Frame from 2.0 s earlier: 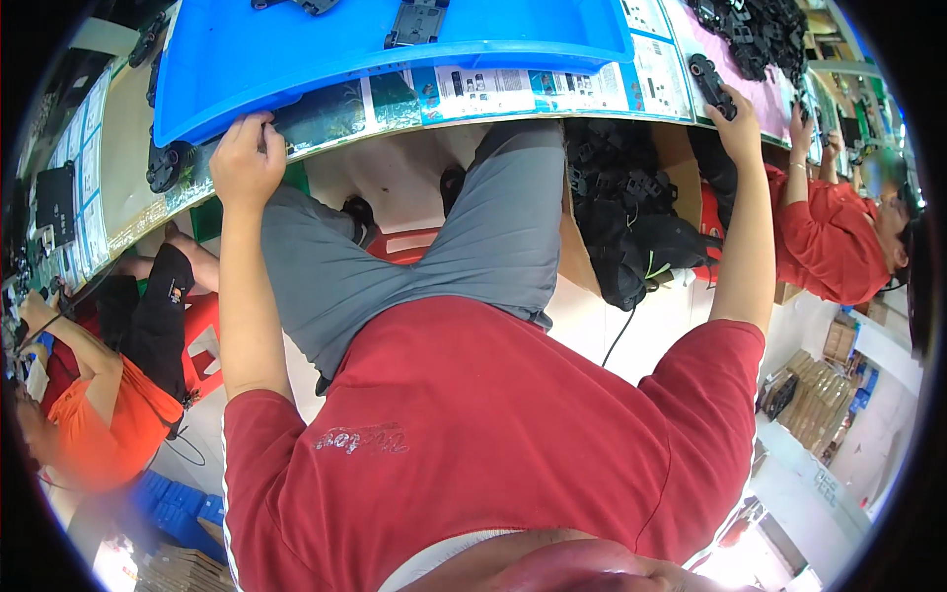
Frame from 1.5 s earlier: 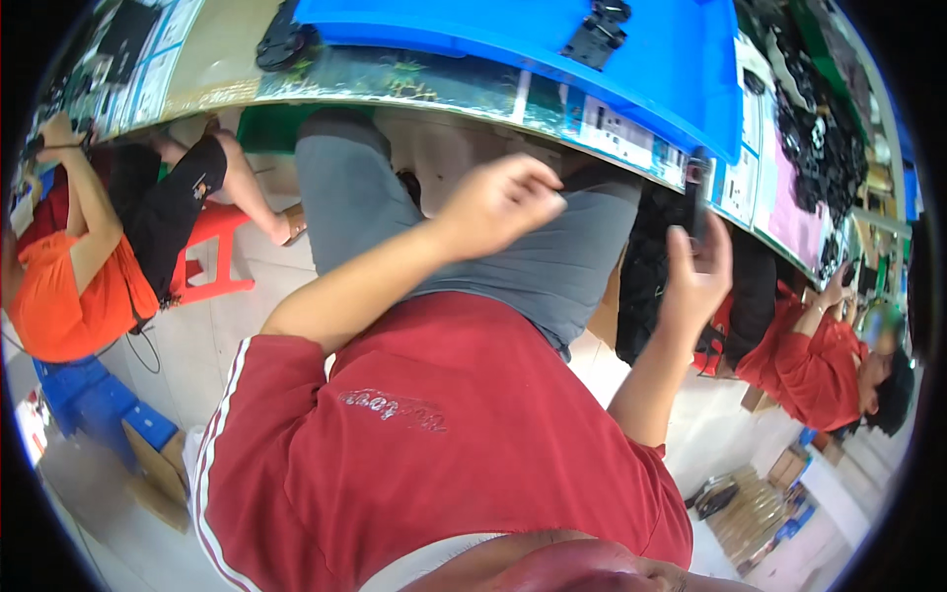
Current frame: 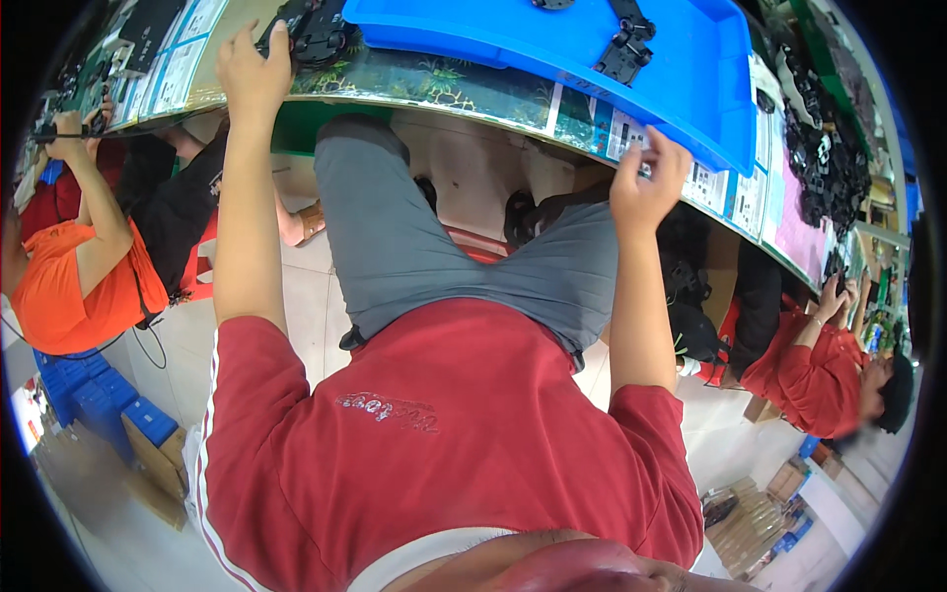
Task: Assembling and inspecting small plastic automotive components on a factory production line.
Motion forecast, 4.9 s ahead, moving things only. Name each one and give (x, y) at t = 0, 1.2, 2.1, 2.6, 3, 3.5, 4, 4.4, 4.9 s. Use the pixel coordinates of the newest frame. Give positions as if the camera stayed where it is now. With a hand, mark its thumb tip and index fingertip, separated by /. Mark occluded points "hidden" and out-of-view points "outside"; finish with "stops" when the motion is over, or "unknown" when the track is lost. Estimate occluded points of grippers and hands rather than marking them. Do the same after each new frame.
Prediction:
black toy car chassis: (626, 52) (617, 62) (613, 60) (797, 182) (756, 179) hidden hidden hidden hidden
left hand: (283, 26)/(254, 18) (472, 79)/(469, 73) (466, 77)/(464, 71) (469, 79)/(467, 73) (466, 76)/(465, 72) stops
right hand: (634, 147)/(648, 128) (642, 74)/(611, 34) (641, 68)/(608, 27) (785, 154)/(780, 155) (740, 171)/(767, 189) (716, 164)/(740, 149) stops

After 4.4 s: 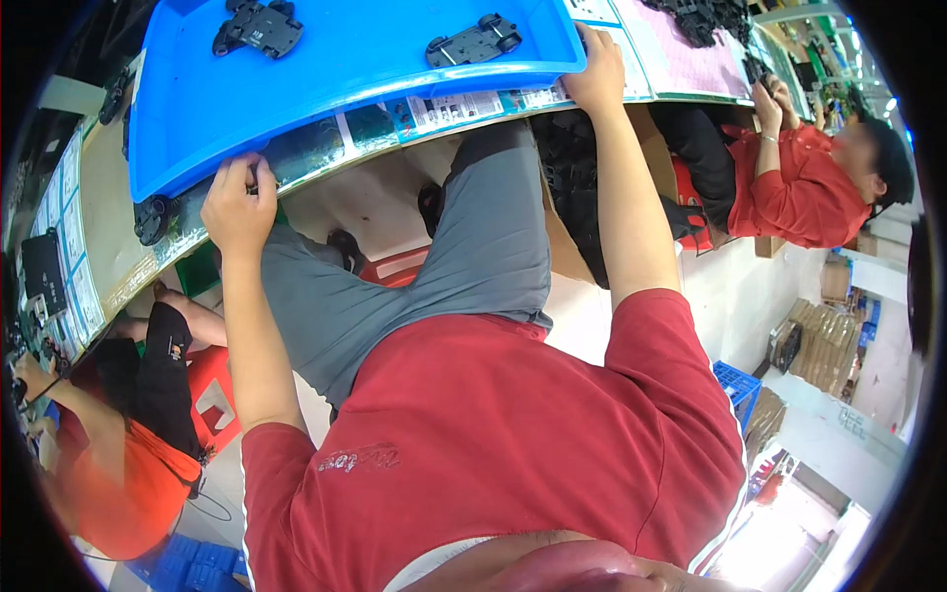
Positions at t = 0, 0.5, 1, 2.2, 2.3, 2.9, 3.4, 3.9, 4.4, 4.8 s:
black toy car chassis: hidden hidden hidden (669, 65) (669, 66) (667, 64) (496, 127) (157, 265) (136, 219) (135, 203)
left hand: (261, 162)/(257, 161) (261, 162)/(258, 159) (261, 161)/(259, 159) (255, 166)/(254, 163) (255, 165)/(253, 163) (257, 164)/(255, 163) (394, 213)/(388, 185) (168, 267)/(163, 250) (126, 230)/(130, 221) (145, 203)/(136, 196)
right hand: (561, 54)/(574, 24) (561, 50)/(574, 23) (564, 53)/(576, 23) (677, 82)/(684, 63) (676, 82)/(683, 62) (666, 81)/(681, 66) (506, 178)/(528, 126) (409, 135)/(405, 111) (419, 118)/(411, 104) (441, 102)/(440, 99)

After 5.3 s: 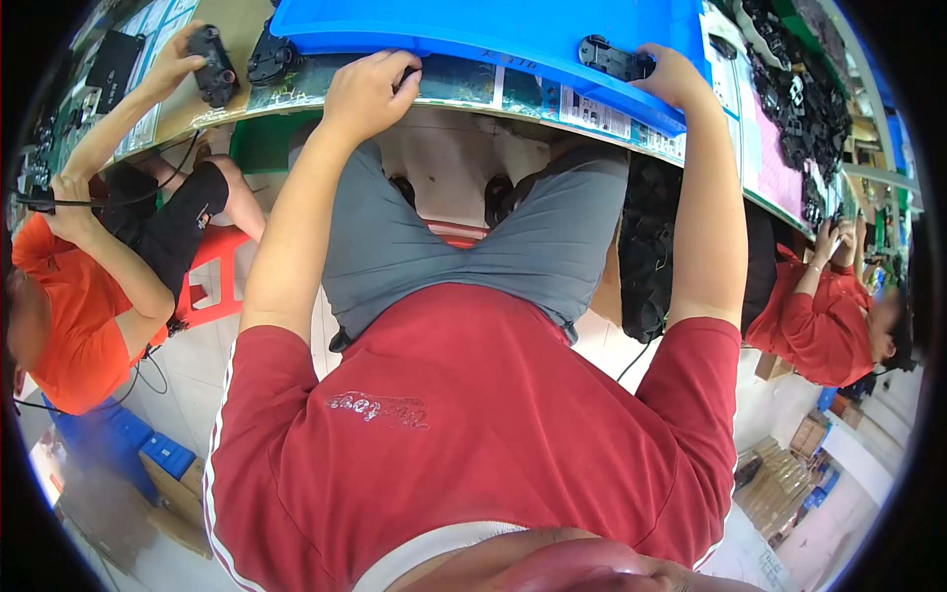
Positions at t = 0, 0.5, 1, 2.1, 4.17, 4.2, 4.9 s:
black toy car chassis: (616, 59) (601, 40) (631, 25) (711, 110) stops
right hand: (631, 81)/(637, 50) (631, 71)/(646, 54) (638, 58)/(655, 30) (690, 110)/(713, 105) stops

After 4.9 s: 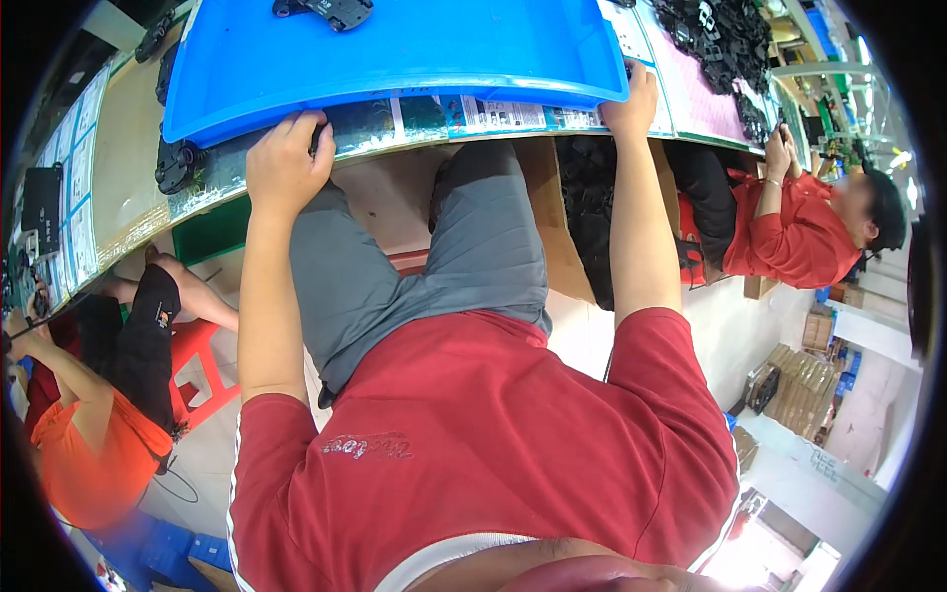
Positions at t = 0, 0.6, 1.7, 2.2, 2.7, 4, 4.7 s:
black toy car chassis: hidden (679, 94) (684, 102) (688, 101) (686, 102) (401, 179) (128, 183)
left hand: (326, 129)/(321, 123) (325, 128)/(320, 122) (314, 130)/(310, 126) (315, 129)/(311, 124) (315, 129)/(311, 125) (409, 194)/(416, 174) (134, 196)/(122, 191)
right hand: (606, 72)/(626, 63) (604, 79)/(622, 58) (695, 122)/(702, 105) (696, 121)/(703, 102) (695, 122)/(702, 101) (435, 234)/(436, 168) (445, 110)/(450, 110)

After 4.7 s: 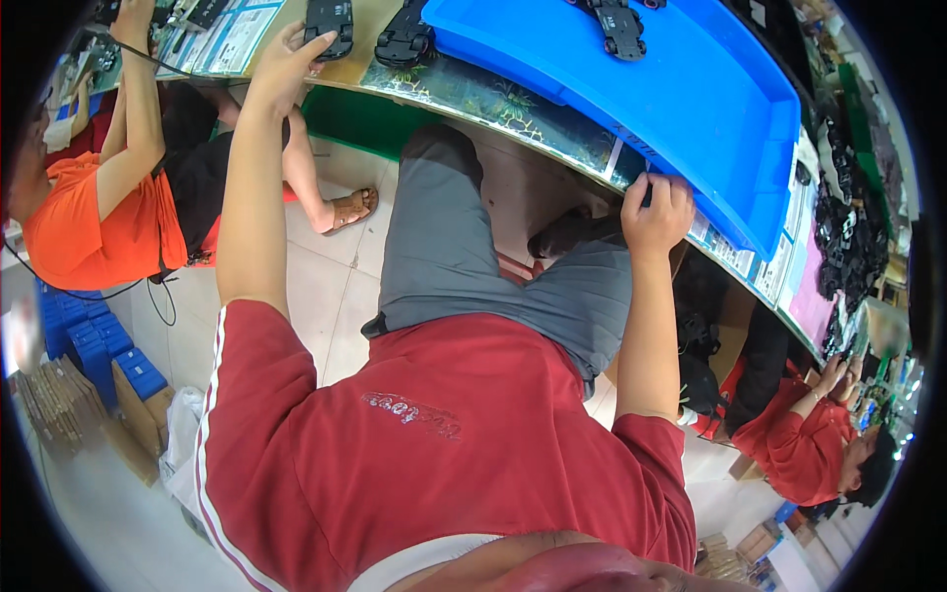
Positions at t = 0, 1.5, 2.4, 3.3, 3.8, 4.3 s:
black toy car chassis: (329, 22) (370, 14) stops
black toy car chassis: (618, 27) (609, 7) (687, 103) (687, 99) (764, 129) (777, 241)
left hand: (332, 37)/(317, 24) (541, 111)/(534, 98) (526, 109)/(523, 96) (523, 107)/(520, 96) (521, 107)/(518, 97) (515, 101)/(513, 94)
right hand: (642, 175)/(647, 178) (620, 41)/(640, 14) (713, 127)/(721, 94) (688, 118)/(690, 94) (744, 142)/(768, 130) (761, 239)/(778, 247)

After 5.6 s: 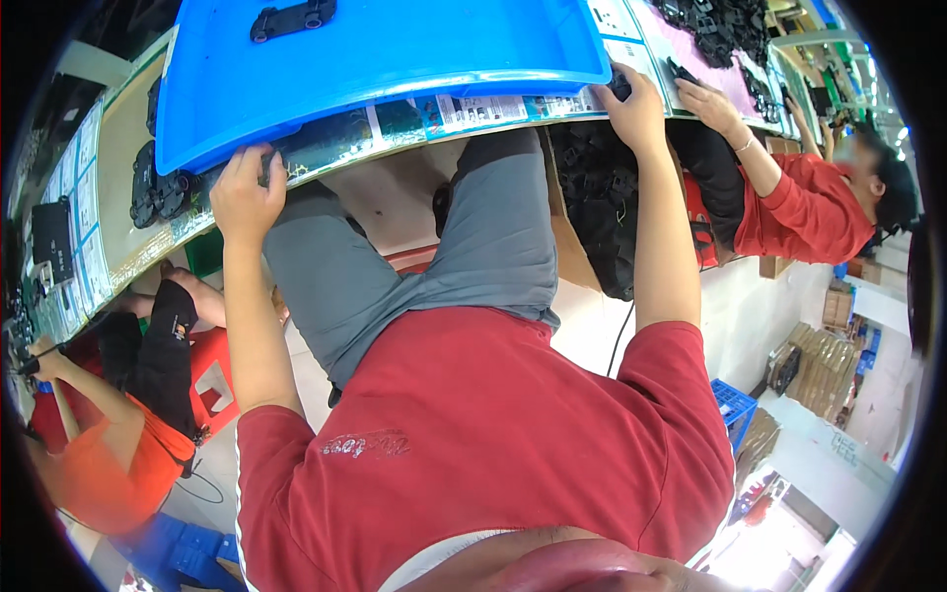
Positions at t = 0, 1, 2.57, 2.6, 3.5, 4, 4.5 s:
black toy car chassis: (291, 19) (291, 19) (291, 19) (291, 19) (291, 24) (489, 65) (625, 95)
black toy car chassis: (684, 75) (692, 79) (199, 221) (177, 233) (147, 199) stops
left hand: (275, 158)/(268, 154) (265, 159)/(259, 157) (210, 226)/(207, 206) (182, 233)/(180, 216) (129, 200)/(143, 195) (124, 227)/(132, 215) (217, 196)/(221, 197)
right hand: (599, 83)/(615, 65) (696, 81)/(712, 86) (419, 179)/(421, 144) (432, 154)/(437, 128) (328, 26)/outside (569, 26)/(555, 4) (616, 60)/(649, 57)

